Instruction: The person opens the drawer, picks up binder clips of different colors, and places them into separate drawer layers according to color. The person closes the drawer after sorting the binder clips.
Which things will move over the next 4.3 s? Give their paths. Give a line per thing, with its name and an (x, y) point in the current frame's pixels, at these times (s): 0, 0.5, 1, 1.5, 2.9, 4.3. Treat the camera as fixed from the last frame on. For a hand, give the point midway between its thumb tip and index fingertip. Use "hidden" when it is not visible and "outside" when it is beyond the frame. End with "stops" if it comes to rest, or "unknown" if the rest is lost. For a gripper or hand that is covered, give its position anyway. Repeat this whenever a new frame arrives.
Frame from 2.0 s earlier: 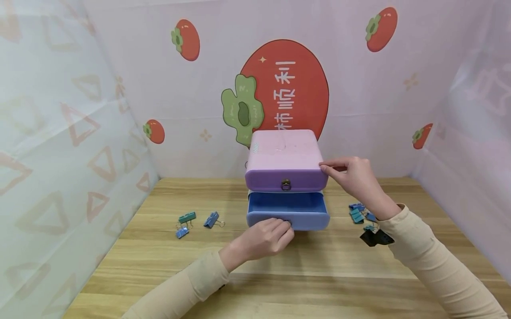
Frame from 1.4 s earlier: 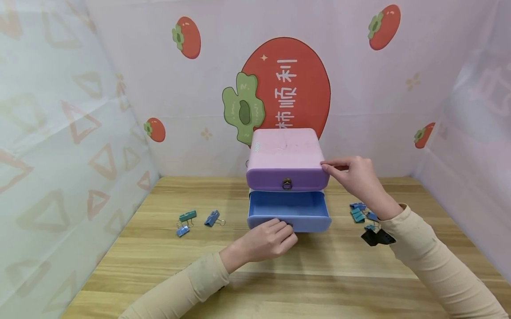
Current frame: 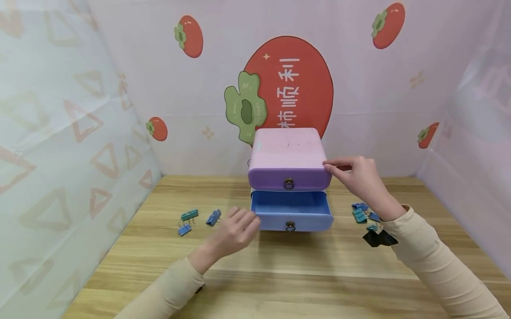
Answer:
blue binder clip: (214, 218) hidden hidden hidden (218, 208) (230, 198)
left hand: (252, 222) (220, 200) (217, 206) (215, 212) (208, 203) (220, 190)

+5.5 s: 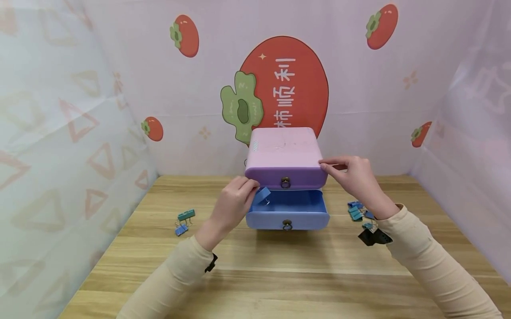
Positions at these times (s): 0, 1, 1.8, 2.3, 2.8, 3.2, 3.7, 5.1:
blue binder clip: (262, 196) (269, 206) stops
left hand: (254, 188) (264, 199) (263, 200) (263, 198) (252, 192) (227, 192) (200, 197) (175, 224)

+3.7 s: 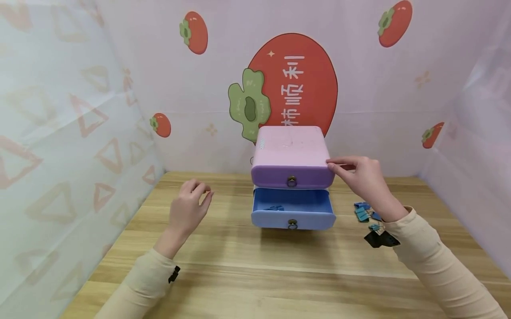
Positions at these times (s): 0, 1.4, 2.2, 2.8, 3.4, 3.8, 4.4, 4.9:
blue binder clip: (187, 226) (187, 226) (188, 226) (200, 212) (221, 192) (235, 187) (256, 190) (267, 198)
left hand: (207, 194) (182, 220) (182, 224) (194, 211) (215, 196) (228, 190) (247, 191) (261, 196)

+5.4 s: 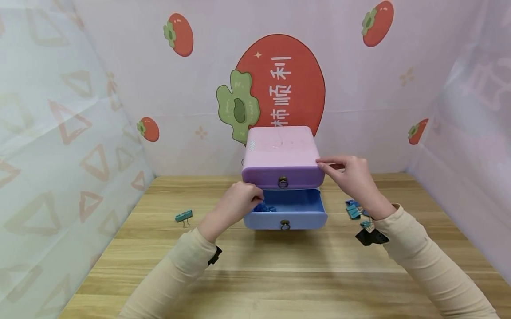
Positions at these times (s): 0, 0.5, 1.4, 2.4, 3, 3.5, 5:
left hand: (259, 202) (260, 202) (259, 198) (249, 172) stops
right hand: (316, 164) (315, 164) (316, 165) (319, 165) (330, 172) (343, 179) (357, 202)

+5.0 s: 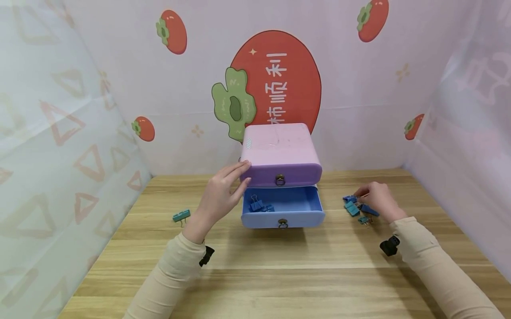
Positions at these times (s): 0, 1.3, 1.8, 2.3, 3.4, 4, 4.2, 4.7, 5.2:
blue binder clip: (350, 199) (355, 199) (358, 194) (357, 187) (346, 182) (327, 186) (319, 188) (305, 195) (295, 200)
right hand: (354, 199) (355, 192) (357, 186) (359, 180) (352, 173) (332, 178) (323, 180) (306, 187) (294, 193)

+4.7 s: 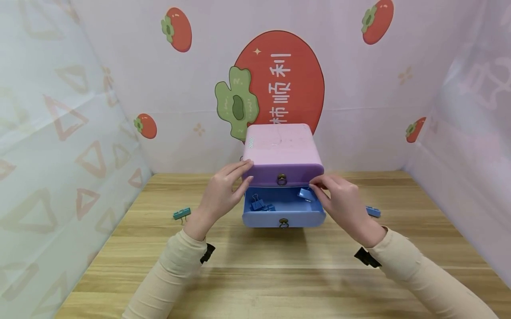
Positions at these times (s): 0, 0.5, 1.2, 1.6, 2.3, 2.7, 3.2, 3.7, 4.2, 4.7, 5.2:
blue binder clip: (307, 195) (298, 199) (295, 202) (295, 204) (295, 206) (291, 209) stops
right hand: (308, 187) (296, 193) (291, 195) (291, 197) (292, 198) (292, 198) (298, 193) (329, 182) (350, 183) (360, 189) (365, 200)

